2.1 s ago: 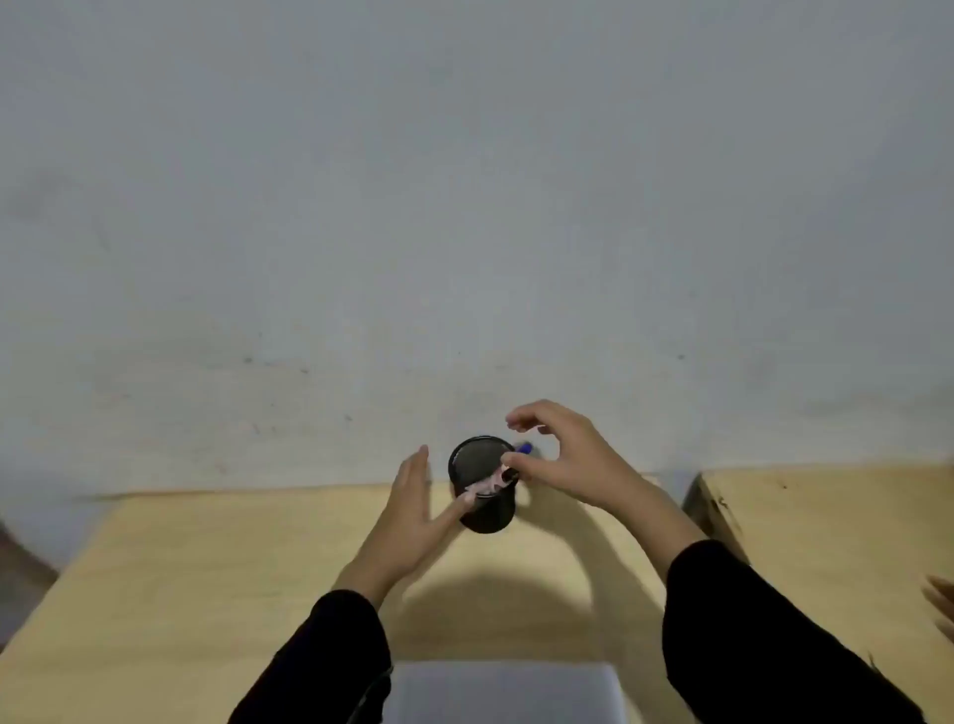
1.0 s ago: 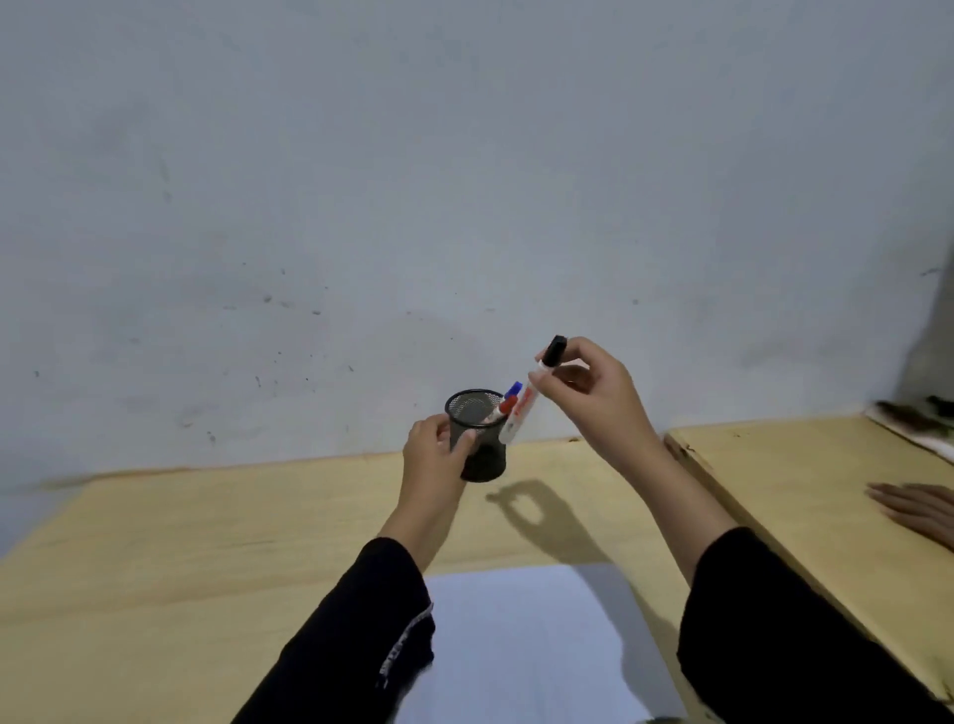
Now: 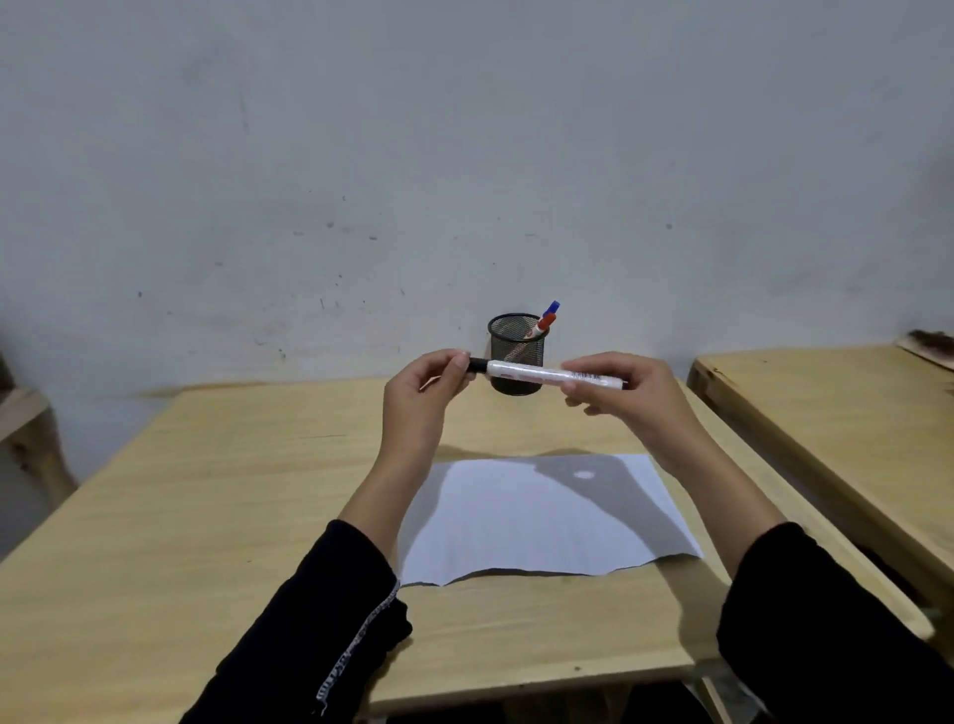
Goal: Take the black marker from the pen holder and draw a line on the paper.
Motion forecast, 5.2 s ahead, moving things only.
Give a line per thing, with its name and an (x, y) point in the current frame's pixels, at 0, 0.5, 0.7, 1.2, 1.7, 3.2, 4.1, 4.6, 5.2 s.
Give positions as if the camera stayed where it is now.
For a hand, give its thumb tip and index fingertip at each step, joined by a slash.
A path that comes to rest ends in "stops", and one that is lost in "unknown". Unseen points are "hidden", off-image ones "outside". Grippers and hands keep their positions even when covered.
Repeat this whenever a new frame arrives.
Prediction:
black marker with white barrel: (540, 375) (545, 379) (532, 373) (531, 378) (523, 387) (445, 421) (521, 390) (531, 382) (543, 389)
black marker cap: (475, 364) (484, 387) (456, 384) (383, 448) (386, 459) (381, 451) (379, 440) (451, 392) (473, 399)
left hand: (464, 360)/(470, 356) (473, 386)/(477, 384) (443, 378)/(456, 387) (389, 452)/(388, 454) (393, 434)/(374, 439) (417, 520)/(415, 480) (383, 446)/(390, 440) (442, 398)/(443, 390) (466, 400)/(473, 394)
right hand: (565, 384)/(562, 368) (516, 376)/(515, 373) (499, 376)/(500, 367) (496, 384)/(498, 378) (489, 392)/(489, 389) (410, 448)/(420, 440) (479, 391)/(478, 391) (490, 377)/(491, 376) (500, 384)/(500, 386)

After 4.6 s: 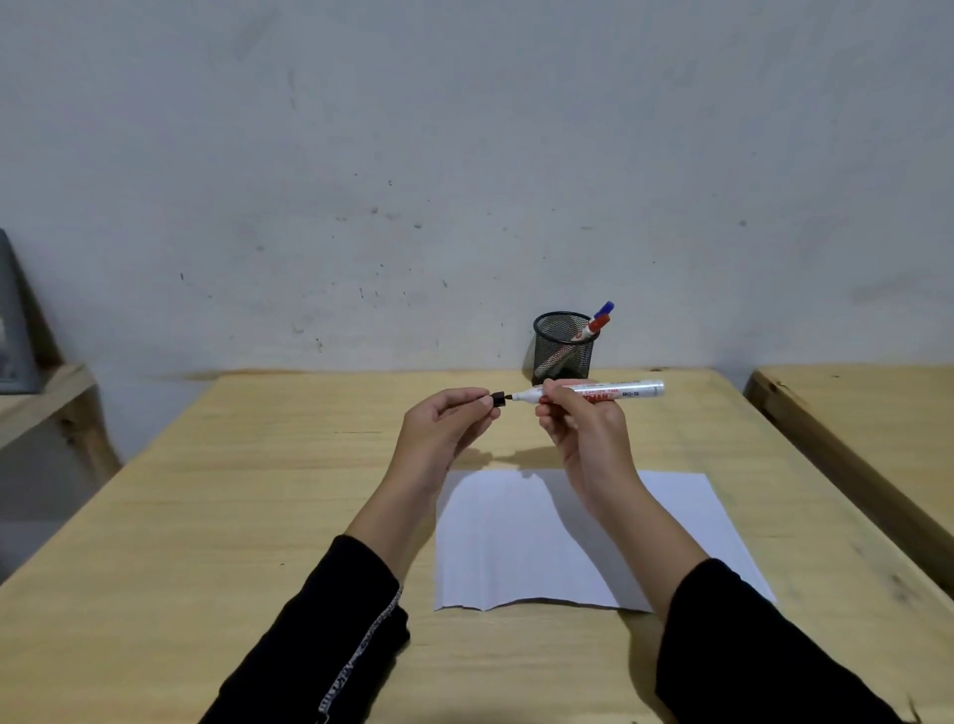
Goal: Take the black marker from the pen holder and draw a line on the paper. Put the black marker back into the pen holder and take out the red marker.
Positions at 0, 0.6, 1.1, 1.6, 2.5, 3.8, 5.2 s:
black marker with white barrel: (587, 393) (602, 402) (620, 389) (586, 358) (604, 316) (556, 334) (556, 334)
black marker cap: (498, 399) (525, 410) (549, 393) (527, 330) (628, 282) (526, 312) (526, 312)
red marker with white barrel: (572, 345) (572, 345) (572, 345) (572, 345) (572, 345) (572, 345) (617, 374)
left hand: (489, 405)/(489, 396) (517, 411)/(525, 404) (541, 396)/(544, 386) (515, 326)/(519, 313) (568, 374)/(531, 340) (577, 366)/(561, 332) (601, 306)/(607, 298)
right hand: (542, 385)/(544, 384) (554, 395)/(556, 398) (575, 379)/(582, 384) (604, 367)/(603, 354) (594, 309)/(598, 304) (613, 293)/(615, 286) (601, 339)/(603, 330)

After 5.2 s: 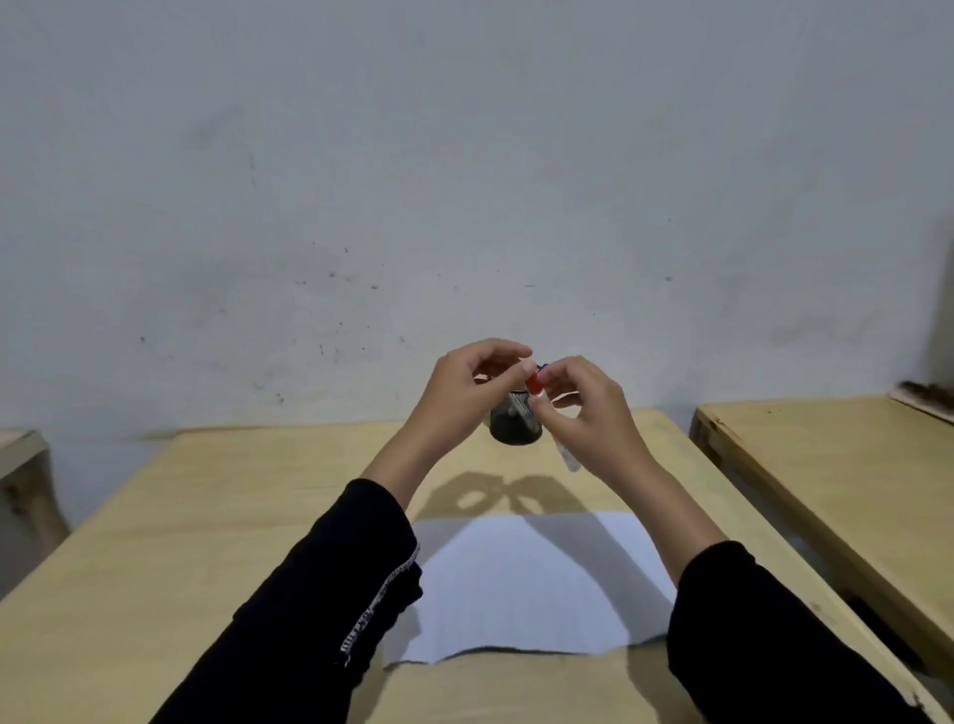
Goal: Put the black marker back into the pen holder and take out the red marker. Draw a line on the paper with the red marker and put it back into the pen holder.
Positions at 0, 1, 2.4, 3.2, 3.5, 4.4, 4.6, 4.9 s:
red marker with white barrel: (555, 422) (518, 440) (479, 451) (455, 476) (445, 478) (460, 474) (467, 471) (491, 447)
red marker cap: (534, 382) (459, 431) (379, 483) (373, 489) stops
left hand: (530, 364)/(535, 356) (447, 423)/(452, 424) (381, 490)/(381, 486) (408, 574)/(408, 546) (408, 576)/(408, 551) (412, 575)/(407, 553) (421, 570)/(412, 550) (431, 550)/(414, 551)
right hand: (534, 392)/(534, 385) (488, 430)/(489, 428) (442, 453)/(445, 449) (423, 490)/(427, 492) (413, 499)/(423, 495) (428, 487)/(432, 489) (437, 481)/(442, 481) (458, 453)/(460, 455)

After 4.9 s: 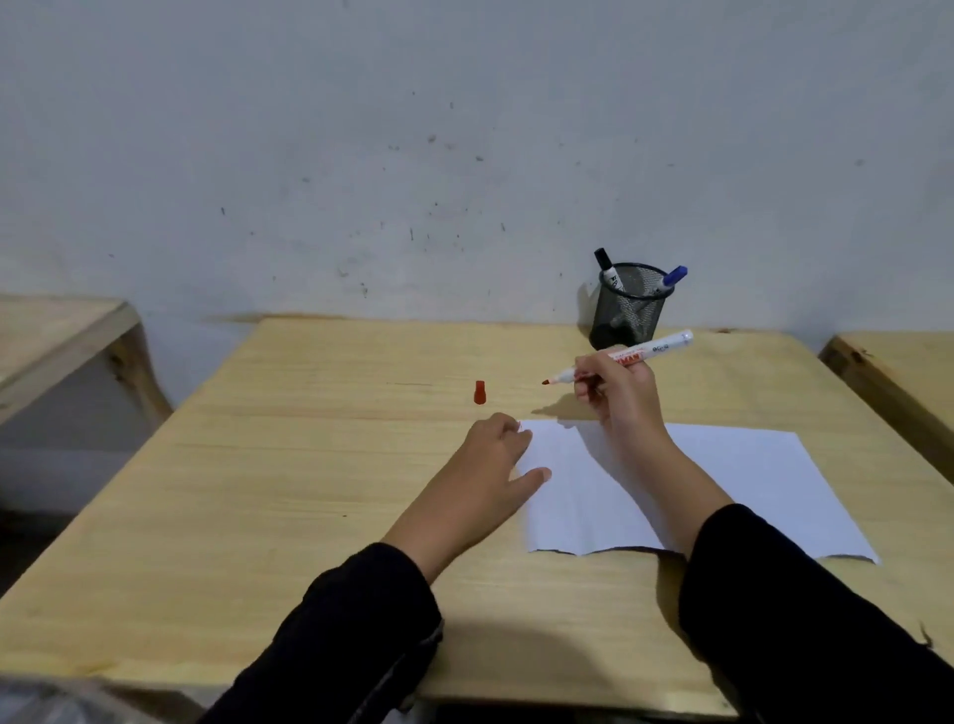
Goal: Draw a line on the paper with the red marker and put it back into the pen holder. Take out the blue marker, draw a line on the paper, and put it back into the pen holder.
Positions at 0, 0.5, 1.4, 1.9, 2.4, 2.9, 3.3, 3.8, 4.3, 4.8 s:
red marker with white barrel: (622, 358) (702, 320) (784, 310) (685, 266) (622, 324) (682, 256) (704, 223) (643, 289) (657, 290) (657, 290)
red marker cap: (480, 393) (525, 377) (688, 309) (603, 265) (611, 249) (719, 193) (746, 185) (659, 255) (677, 259) (677, 259)
blue marker with white barrel: (653, 297) (653, 297) (653, 297) (653, 297) (653, 297) (653, 297) (653, 297) (659, 290) (665, 283) (742, 240)
blue marker cap: (675, 276) (675, 276) (675, 276) (675, 276) (675, 276) (675, 276) (675, 276) (675, 276) (685, 265) (739, 190)
left hand: (545, 462)/(523, 461) (518, 366)/(527, 361) (669, 309)/(680, 299) (593, 262)/(599, 255) (623, 247)/(620, 235) (636, 204)/(636, 210) (629, 315)/(580, 281) (628, 322)/(612, 290) (642, 316)/(623, 280) (632, 277)/(619, 258)
right hand: (578, 362)/(586, 364) (644, 319)/(662, 327) (718, 298)/(738, 302) (703, 255)/(705, 255) (601, 360)/(614, 328) (664, 254)/(684, 250) (707, 196)/(700, 210) (642, 263)/(658, 254) (668, 276)/(680, 262) (730, 211)/(739, 186)

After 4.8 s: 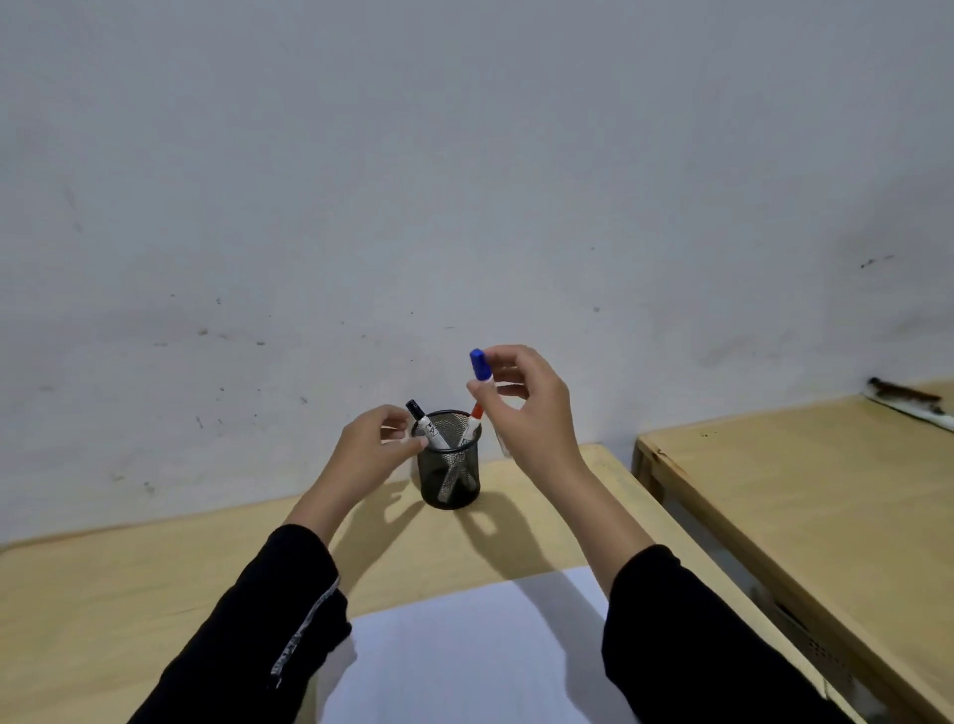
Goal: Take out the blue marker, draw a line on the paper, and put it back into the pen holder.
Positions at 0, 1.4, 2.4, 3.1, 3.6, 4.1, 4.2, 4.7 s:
blue marker with white barrel: (493, 406) (440, 561) (454, 548) (382, 567) (377, 569) (386, 563) (405, 556) (458, 513)
blue marker cap: (480, 364) (365, 565) (289, 604) (286, 618) stops
left hand: (426, 439)/(415, 419) (355, 561)/(362, 554) (308, 600)/(285, 587) (339, 710)/(330, 681) (338, 708)/(330, 675) (338, 712)/(325, 689) (338, 711)/(327, 685) (304, 613)/(301, 574)
right hand: (473, 385)/(473, 365) (407, 545)/(409, 545) (425, 537)/(423, 542) (335, 600)/(355, 586) (332, 596)/(353, 586) (344, 595)/(354, 579) (359, 565)/(370, 557) (414, 506)/(412, 513)

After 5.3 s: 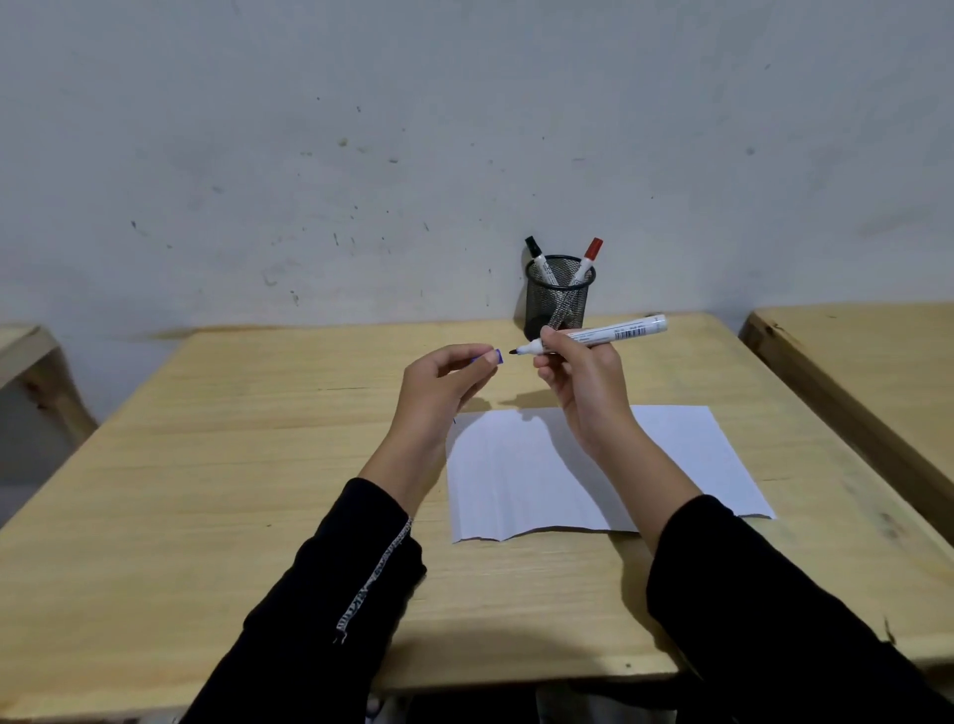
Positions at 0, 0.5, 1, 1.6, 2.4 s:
blue marker with white barrel: (590, 337) (593, 331) (569, 285) (629, 220) (562, 276)
blue marker cap: (495, 357) (526, 351) (510, 262) (664, 173) (574, 250)
left hand: (496, 359)/(496, 353) (519, 353)/(524, 347) (515, 262)/(511, 253) (560, 277)/(525, 250) (572, 307)/(550, 272)
right hand: (541, 329)/(539, 335) (538, 328)/(538, 338) (606, 300)/(616, 291) (594, 248)/(615, 215) (555, 262)/(558, 259)

